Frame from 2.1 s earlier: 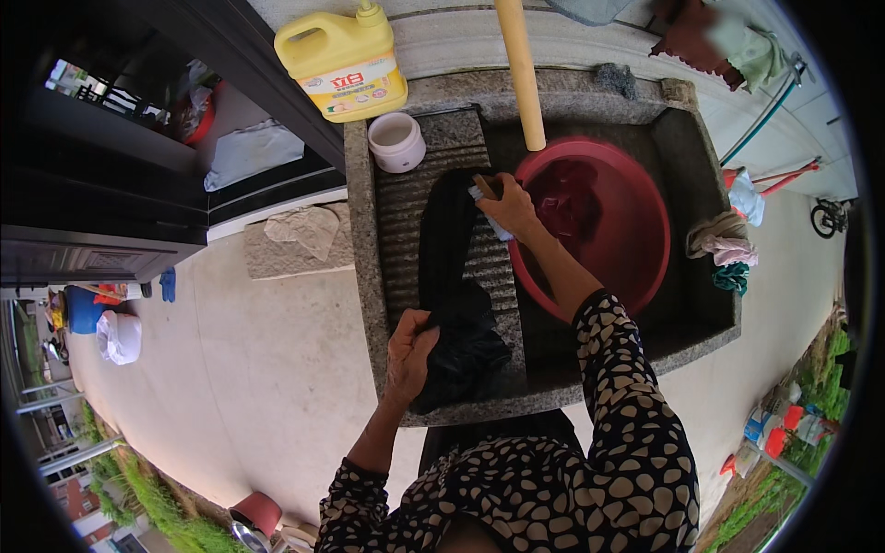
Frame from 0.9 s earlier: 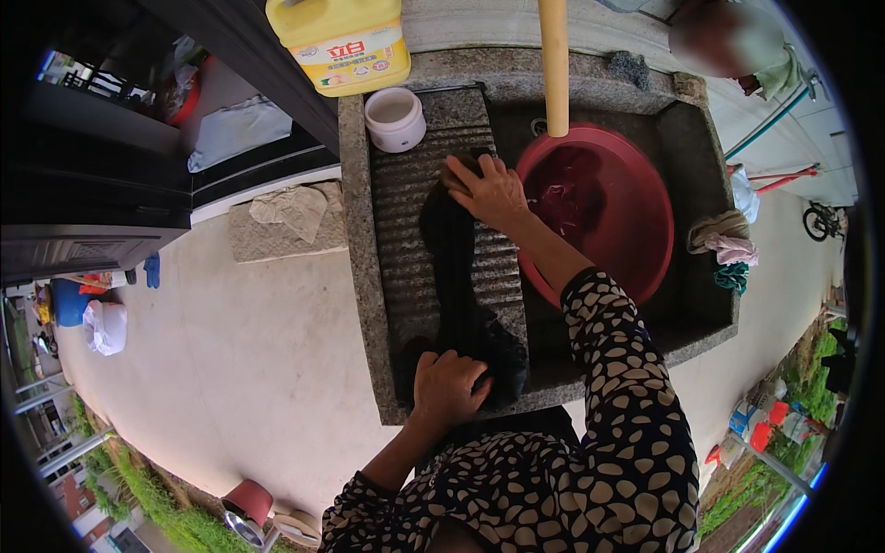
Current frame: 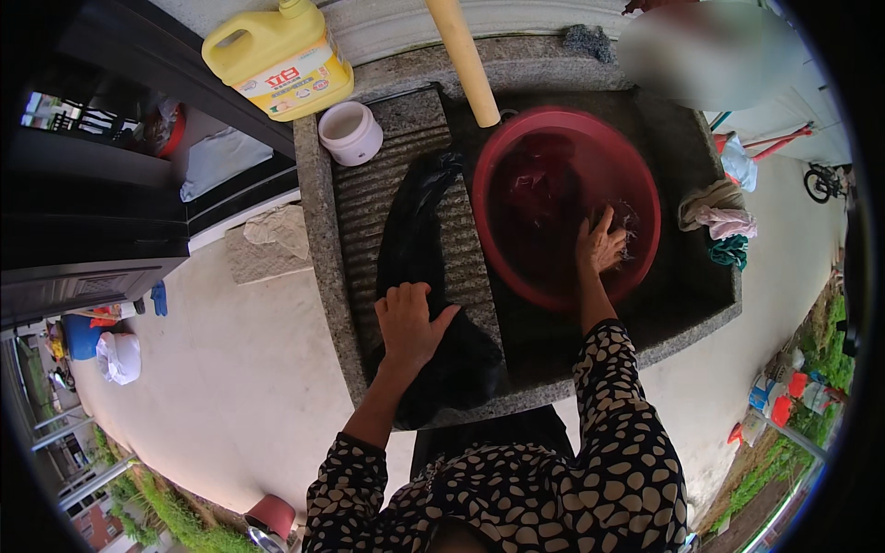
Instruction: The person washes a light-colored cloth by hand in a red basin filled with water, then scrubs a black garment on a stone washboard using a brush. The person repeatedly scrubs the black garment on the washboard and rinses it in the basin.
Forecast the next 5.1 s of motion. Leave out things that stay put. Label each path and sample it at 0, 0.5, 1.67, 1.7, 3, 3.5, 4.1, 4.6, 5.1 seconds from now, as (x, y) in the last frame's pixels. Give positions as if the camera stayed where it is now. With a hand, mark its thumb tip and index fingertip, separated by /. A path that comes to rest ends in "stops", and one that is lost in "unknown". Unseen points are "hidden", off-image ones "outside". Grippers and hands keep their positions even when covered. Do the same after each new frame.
black garment: (431, 297) (436, 307) (438, 289) (437, 289) (428, 299) (437, 315) (434, 304) (436, 311) (432, 304)
wooden scrub brush: (603, 232) (422, 285) (427, 151) (425, 148) (448, 170) (447, 164) (447, 165) (528, 201) (533, 220)
small white plastic jar: (351, 134) (351, 134) (351, 134) (351, 134) (359, 155) stops
left hand: (446, 305)/(431, 293) (462, 347)/(448, 336) (472, 344)/(453, 321) (467, 341)/(446, 319) (383, 175)/(380, 164) (441, 301)/(447, 278) (464, 336)/(449, 292) (472, 269)/(460, 225) (459, 355)/(436, 318)
right hand: (582, 221)/(607, 205) (426, 283)/(410, 253) (423, 168)/(409, 137) (420, 163)/(409, 132) (442, 180)/(439, 145) (435, 173)/(438, 141) (435, 177)/(437, 143) (519, 202)/(527, 174) (428, 243)/(417, 213)

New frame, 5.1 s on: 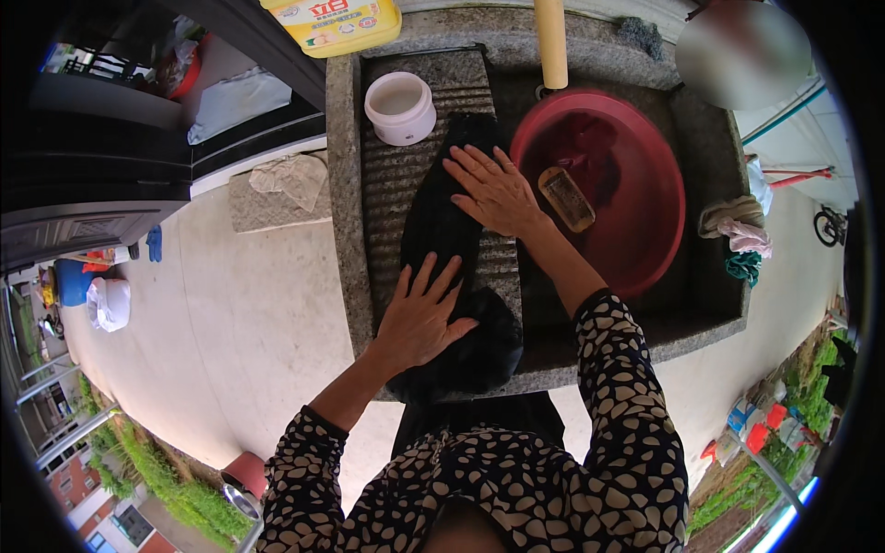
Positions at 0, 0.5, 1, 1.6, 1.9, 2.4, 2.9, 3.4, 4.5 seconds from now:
black garment: (451, 270) (453, 264) (448, 277) (453, 269) (449, 266) (446, 251) (451, 246) (456, 255) (458, 284)
wooden scrub brush: (566, 199) (566, 199) (566, 199) (566, 199) (566, 199) (566, 199) (566, 199) (566, 199) (462, 148)
left hand: (474, 326)/(452, 285) (473, 325)/(460, 284) (470, 322)/(458, 289) (466, 318)/(458, 294) (470, 366)/(467, 331) (464, 348)/(455, 333) (469, 350)/(453, 342) (470, 350)/(453, 343) (486, 357)/(477, 356)
right hand: (453, 205)/(445, 172) (463, 196)/(464, 158) (421, 154)/(409, 116) (428, 157)/(422, 133) (439, 303)/(418, 273) (437, 304)/(428, 266) (431, 295)/(422, 253) (414, 133)/(421, 102) (449, 169)/(445, 136)

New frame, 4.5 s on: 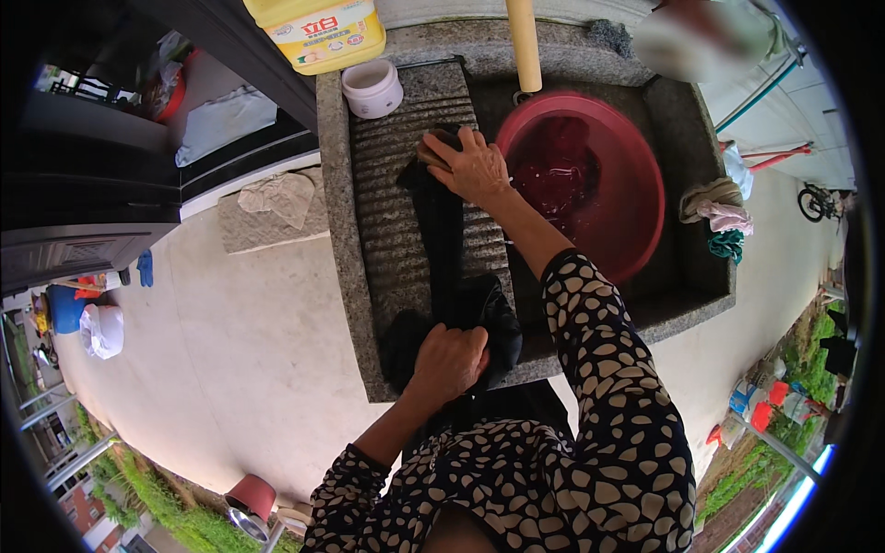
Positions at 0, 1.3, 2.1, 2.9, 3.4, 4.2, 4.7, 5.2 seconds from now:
wooden scrub brush: (442, 155) (423, 241) (427, 258) (434, 174) (431, 200) (462, 147) (450, 141) (436, 154)
left hand: (481, 352)/(472, 350) (484, 361)/(470, 359) (463, 317)/(454, 311) (472, 317)/(465, 316) (474, 318)/(463, 315) (485, 314)/(471, 310) (464, 305)/(452, 287) (413, 277)/(397, 267)
right hand: (432, 177)/(425, 145) (424, 245)/(409, 216) (427, 245)/(410, 213) (426, 201)/(416, 169) (430, 223)/(416, 192) (450, 165)/(441, 137) (439, 151)/(436, 123) (425, 158)/(428, 125)

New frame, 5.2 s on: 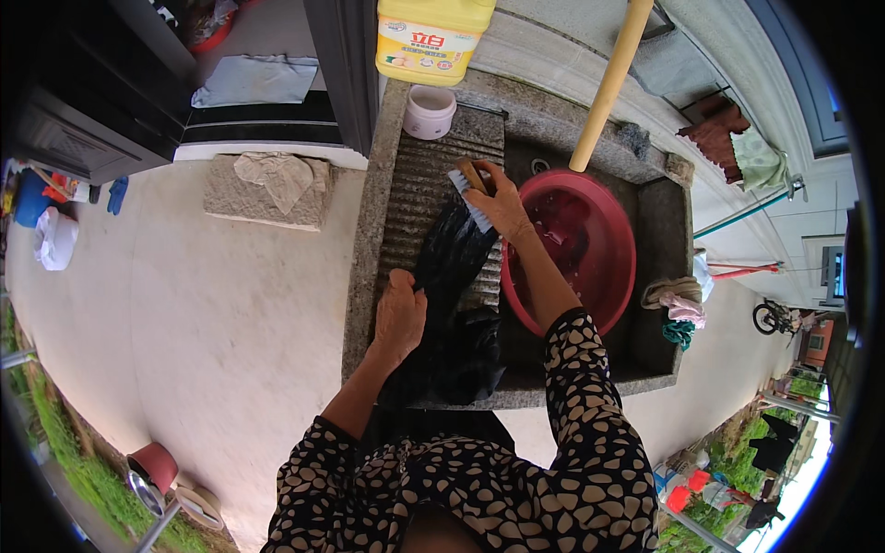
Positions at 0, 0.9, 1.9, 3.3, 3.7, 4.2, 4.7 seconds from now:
wooden scrub brush: (473, 191) (448, 211) (431, 258) (460, 183) stops
left hand: (416, 292)/(405, 277) (441, 333)/(451, 310) (444, 330)/(453, 304) (440, 256)/(435, 247) (455, 275)/(443, 264) (463, 261)/(449, 218) (449, 266)/(448, 253)
right hand: (463, 191)/(472, 163) (439, 233)/(435, 205) (433, 257)/(424, 230) (584, 278)/(572, 279) (570, 256)/(556, 262) (554, 243)/(528, 246) (541, 245)/(522, 260)

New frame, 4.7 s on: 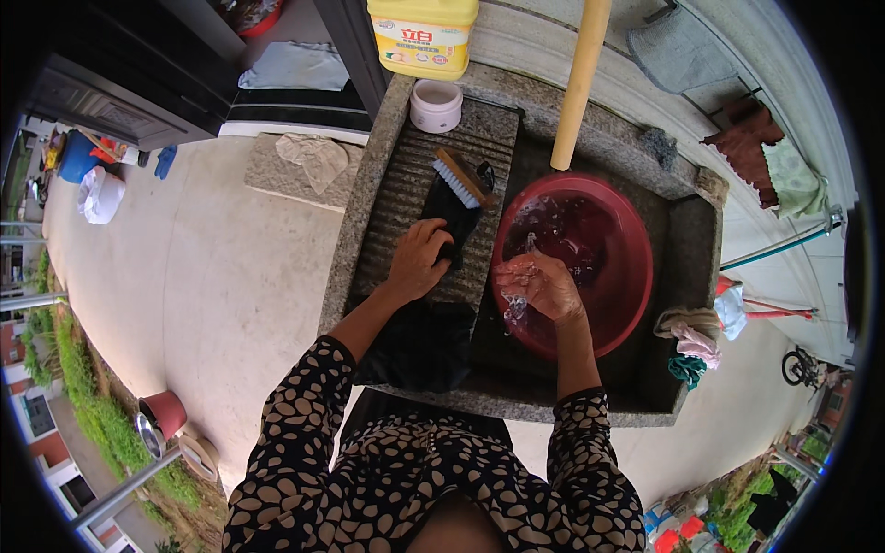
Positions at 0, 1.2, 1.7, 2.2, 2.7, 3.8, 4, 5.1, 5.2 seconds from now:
black garment: (431, 293) (436, 295) (438, 291) (426, 286) (447, 285) (430, 289) (431, 277) (427, 308) (434, 302)
wooden scrub brush: (460, 178) (417, 255) (430, 246) (498, 197) (509, 131) (499, 161) (540, 206) (431, 260) (456, 218)
left hand: (444, 259)/(444, 246) (455, 332)/(450, 289) (453, 317)/(450, 289) (413, 237)/(420, 244) (437, 266)/(408, 234) (390, 314)/(378, 313) (418, 263)/(403, 250) (419, 289)/(421, 288) (422, 296)/(425, 295)
right hand: (539, 249)/(518, 262) (428, 235)/(415, 205) (433, 267)/(414, 236) (511, 175)/(488, 172) (505, 115)/(514, 96) (493, 151)/(497, 133) (565, 193)/(542, 177) (436, 257)/(429, 227) (446, 231)/(440, 204)

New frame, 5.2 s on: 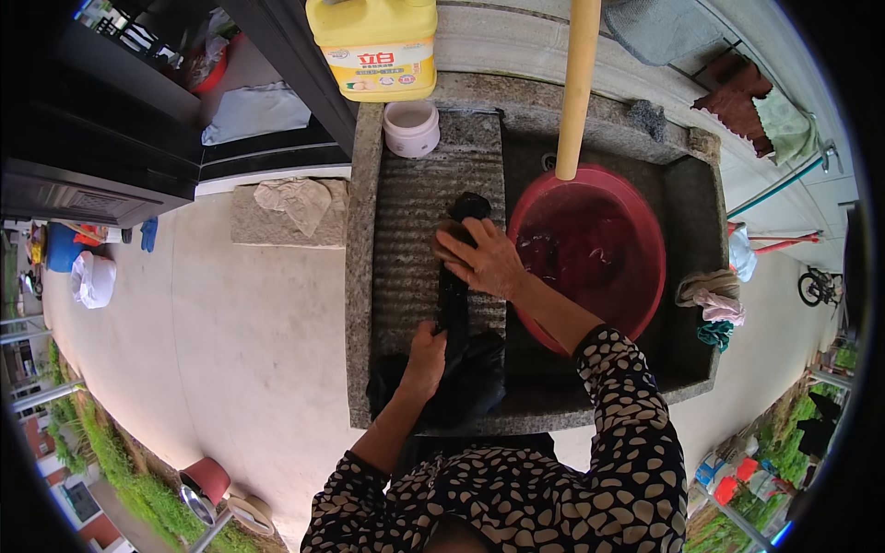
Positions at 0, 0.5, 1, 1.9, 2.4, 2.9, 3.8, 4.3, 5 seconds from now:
black garment: (454, 332) (453, 331) (447, 345) (451, 345) (450, 321) (449, 325) (457, 303) (457, 280) (467, 285)
wooden scrub brush: (458, 246) (449, 233) (420, 295) (451, 173) stops
left hand: (440, 329)/(442, 327) (445, 327)/(446, 325) (417, 341)/(418, 327) (433, 296)/(417, 288) (447, 315)/(436, 320) (453, 294)/(442, 297) (450, 282)/(443, 286) (436, 229)/(427, 235) (467, 272)/(439, 258)
right hand: (450, 260)/(437, 234) (446, 242)/(435, 215) (424, 292)/(409, 265) (456, 286)/(460, 284) (451, 313)/(460, 311) (450, 291)/(454, 294) (454, 283)/(455, 282) (550, 256)/(552, 245) (565, 218)/(552, 218)

